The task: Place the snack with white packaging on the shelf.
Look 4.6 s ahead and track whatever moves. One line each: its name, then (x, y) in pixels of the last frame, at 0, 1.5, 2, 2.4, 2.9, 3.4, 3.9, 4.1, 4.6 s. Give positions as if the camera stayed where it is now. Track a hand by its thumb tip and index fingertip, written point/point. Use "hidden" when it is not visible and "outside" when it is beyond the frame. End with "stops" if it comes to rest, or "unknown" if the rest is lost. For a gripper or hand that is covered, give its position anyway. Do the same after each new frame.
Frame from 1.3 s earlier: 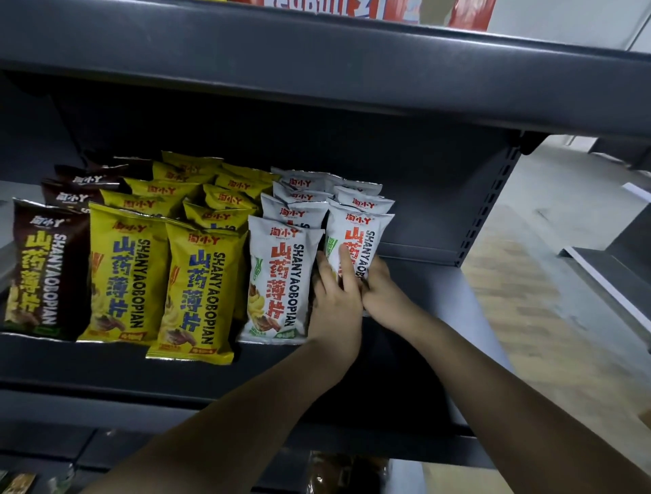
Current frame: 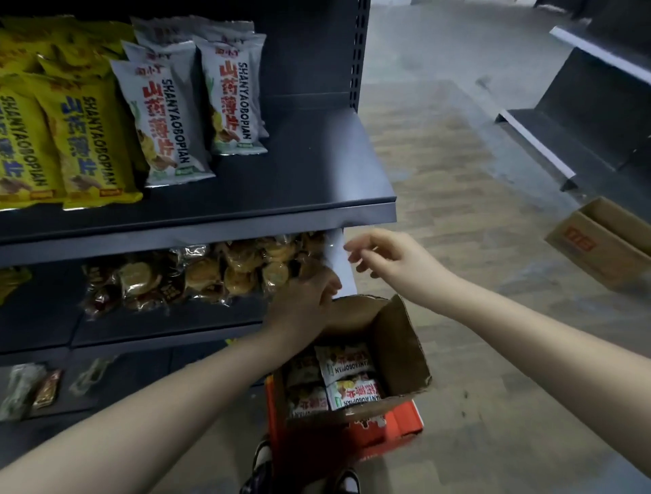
white snack bag: hidden hidden hidden hidden (353, 380) (368, 352) (328, 319) (318, 304) (292, 205)
white snack bag: hidden hidden (349, 364) (334, 364) (334, 357) (333, 354) (288, 320) (276, 306) (212, 224)
left hand: (326, 284)/(337, 280) (350, 368)/(343, 358) (341, 371)/(344, 348) (342, 372)/(329, 354) (348, 342)/(353, 357) (357, 309)/(358, 305) (288, 244)/(325, 260) (272, 225)/(310, 243) (170, 115)/(225, 142)

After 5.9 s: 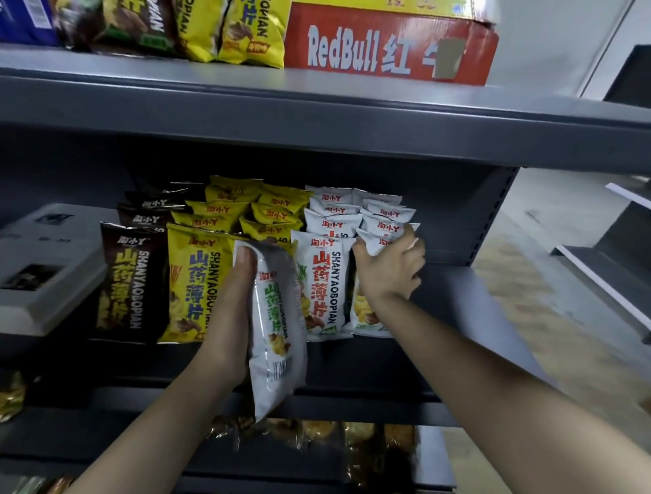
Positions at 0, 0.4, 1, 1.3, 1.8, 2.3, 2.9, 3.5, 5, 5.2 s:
white snack bag: (374, 283) (382, 285) (380, 282) (388, 255) stops
white snack bag: (275, 326) (303, 340) (307, 339) (354, 323) (447, 336) (452, 331) (405, 305) (396, 298) (384, 306) (387, 306)
left hand: (251, 253)/(301, 249) (290, 268)/(294, 243) (309, 260)/(316, 255) (373, 261)/(344, 240) (457, 316)/(446, 276) (442, 315)/(415, 277) (413, 315)/(382, 270) (418, 338)/(369, 264) (357, 332)/(335, 269) (359, 320)/(337, 256)
right hand: (358, 239)/(407, 225) (354, 309)/(357, 254) (355, 293)/(366, 255) (362, 318)/(357, 297) (433, 325)/(429, 298) (447, 312)/(438, 284) (412, 257)/(406, 274) (395, 272)/(394, 274) (373, 281)/(415, 253) (376, 280)/(414, 253)

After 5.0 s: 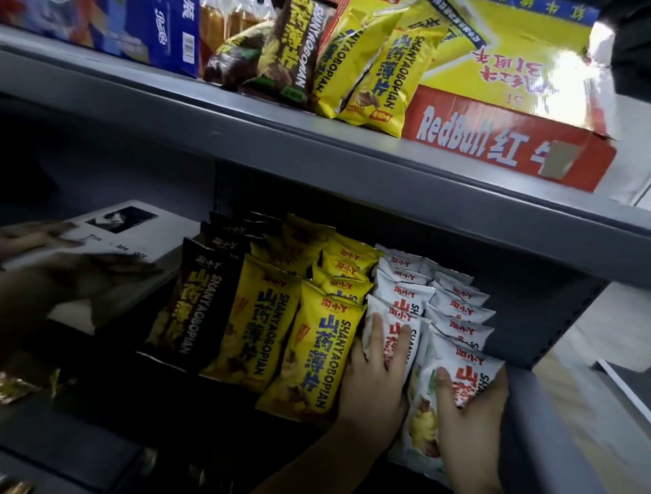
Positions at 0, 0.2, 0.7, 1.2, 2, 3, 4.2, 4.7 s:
white snack bag: (448, 402) (451, 404) (434, 389) (445, 391) (433, 381) (390, 377) (379, 374) (379, 374)
left hand: (407, 422)/(394, 341) (412, 409)/(402, 329) (406, 394)/(404, 341) (402, 397)/(397, 341) (398, 427)/(405, 354) (393, 447)/(389, 345) outside outside
right hand: (440, 369)/(491, 350) (444, 370)/(491, 350) (416, 373)/(457, 336) (422, 382)/(423, 352) (425, 404)/(460, 357) (386, 411)/(410, 338) outside outside

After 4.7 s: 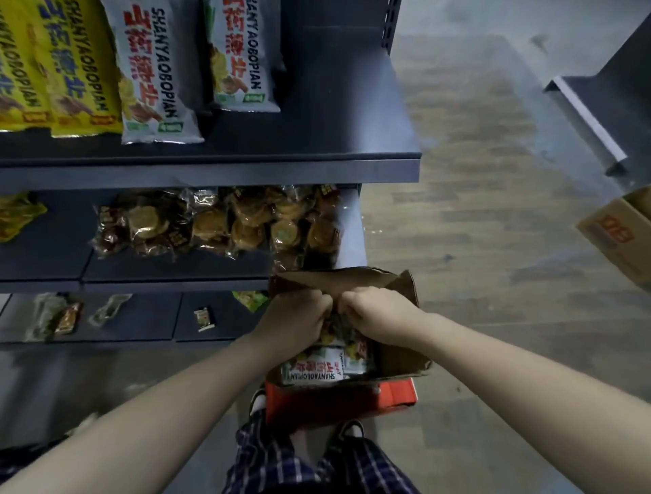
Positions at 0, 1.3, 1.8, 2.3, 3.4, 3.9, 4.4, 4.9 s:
white snack bag: (313, 367) (319, 375) (325, 371) (334, 366) (290, 213) (237, 127) outside (227, 41)
white snack bag: hidden (348, 329) (350, 328) (352, 328) (325, 290) (306, 204) (316, 120) (332, 35)
left hand: (320, 309)/(322, 312) (312, 371)/(314, 350) unknown
right hand: (350, 309)/(346, 309) (316, 332)/(317, 311) unknown

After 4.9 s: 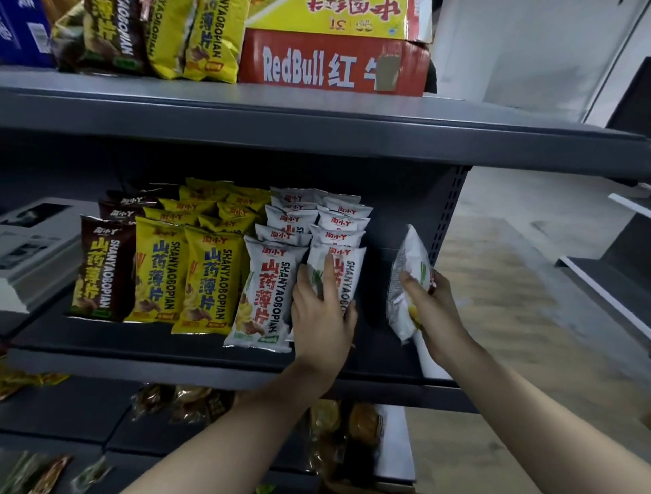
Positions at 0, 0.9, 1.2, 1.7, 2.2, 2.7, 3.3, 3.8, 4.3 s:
white snack bag: (334, 290) (338, 292) (336, 294) (343, 298) (352, 298) (351, 296) (357, 291) (348, 286) (323, 296)
white snack bag: (409, 285) (400, 251) (393, 241) (394, 238) (402, 237) (395, 235) (397, 232) (388, 238) (380, 243)
left hand: (352, 304)/(324, 257) (359, 307)/(306, 270) (357, 310)/(306, 273) (360, 314)/(310, 278) (364, 308)/(314, 276) (367, 315)/(315, 276) (368, 314)/(316, 275) (366, 312)/(321, 265) unknown
right hand: (402, 272)/(412, 265) (378, 246)/(416, 239) (374, 234)/(409, 232) (367, 241)/(421, 226) (370, 254)/(390, 223) (366, 265)/(384, 216) (364, 265)/(378, 221) (385, 274)/(378, 258) unknown

